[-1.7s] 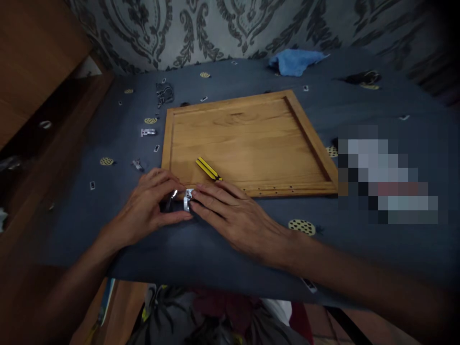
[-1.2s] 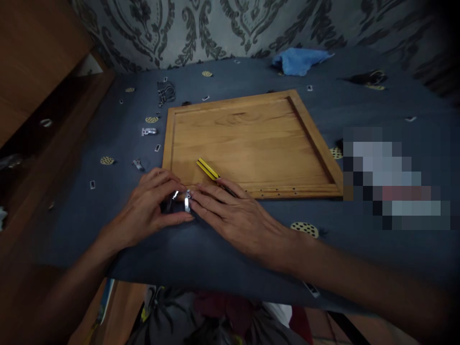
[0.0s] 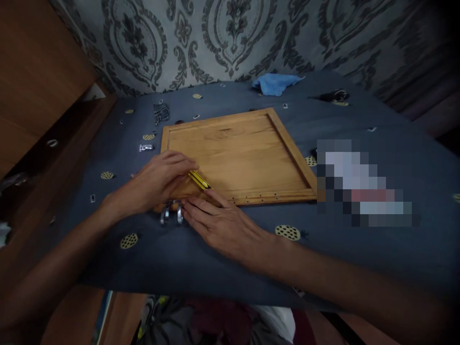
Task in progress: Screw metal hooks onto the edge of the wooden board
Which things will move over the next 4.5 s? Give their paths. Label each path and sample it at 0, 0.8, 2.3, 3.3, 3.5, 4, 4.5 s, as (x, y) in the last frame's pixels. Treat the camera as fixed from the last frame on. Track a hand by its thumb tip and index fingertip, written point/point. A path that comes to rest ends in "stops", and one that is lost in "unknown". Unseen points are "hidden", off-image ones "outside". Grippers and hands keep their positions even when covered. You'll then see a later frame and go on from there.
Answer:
yellow and black screwdriver: (201, 181) (144, 169) hidden (154, 168) (150, 169) (148, 170) (146, 172)
left hand: (190, 174)/(199, 174) (137, 154)/(126, 146) unknown

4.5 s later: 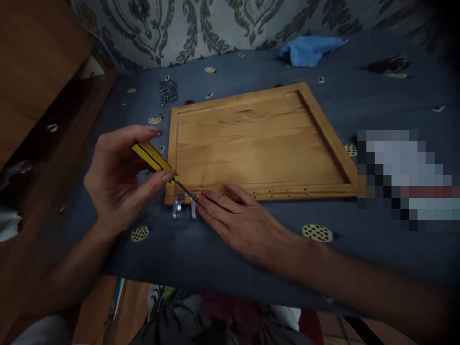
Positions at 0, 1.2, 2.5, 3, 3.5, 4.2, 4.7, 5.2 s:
yellow and black screwdriver: (159, 166) (85, 137) (162, 206) (97, 156) (150, 171) (161, 176) (167, 171) (168, 166)
left hand: (186, 186)/(154, 131) (117, 142)/(83, 78) (185, 223)/(182, 192) (98, 118)/(125, 135) (164, 162)/(165, 161) (178, 172)/(174, 171) (196, 186)/(166, 132) (192, 179)/(168, 130)

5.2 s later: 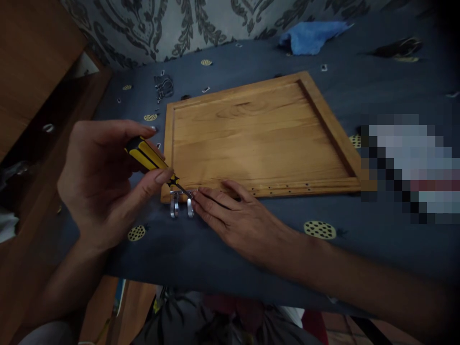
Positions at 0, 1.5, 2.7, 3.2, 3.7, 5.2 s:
yellow and black screwdriver: (154, 163) (153, 159) (156, 155) (159, 155) (141, 152) (161, 165)
left hand: (183, 176)/(151, 122) (172, 173)/(147, 119) (176, 169)/(164, 111) (188, 177)/(166, 108) (173, 172)/(137, 109) (178, 174)/(178, 122)

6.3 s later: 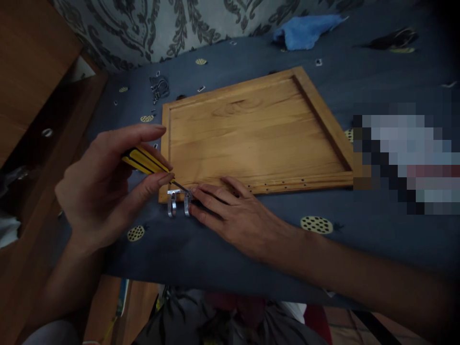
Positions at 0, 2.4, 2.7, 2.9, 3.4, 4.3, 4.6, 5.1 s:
yellow and black screwdriver: (151, 166) hidden hidden hidden (159, 166) (120, 157) (137, 162) (140, 161)

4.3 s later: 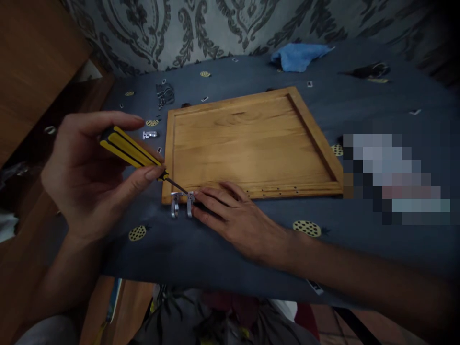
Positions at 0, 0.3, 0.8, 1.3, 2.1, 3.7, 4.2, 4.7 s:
yellow and black screwdriver: (141, 159) (154, 164) (155, 163) (156, 168) (160, 168) stops
left hand: (163, 163)/(134, 109) (171, 170)/(155, 123) (171, 171)/(157, 126) (172, 171)/(157, 132) (177, 181)/(159, 137) (170, 176)/(157, 133) unknown

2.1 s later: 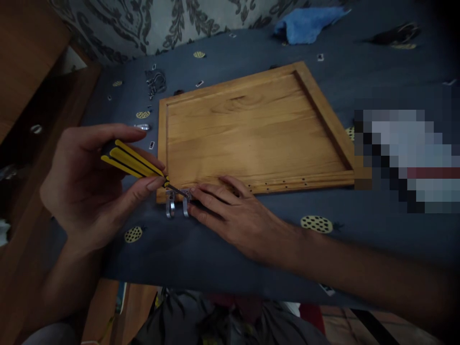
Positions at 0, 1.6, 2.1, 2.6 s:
left hand: (166, 180)/(135, 129) (157, 175)/(131, 124) unknown

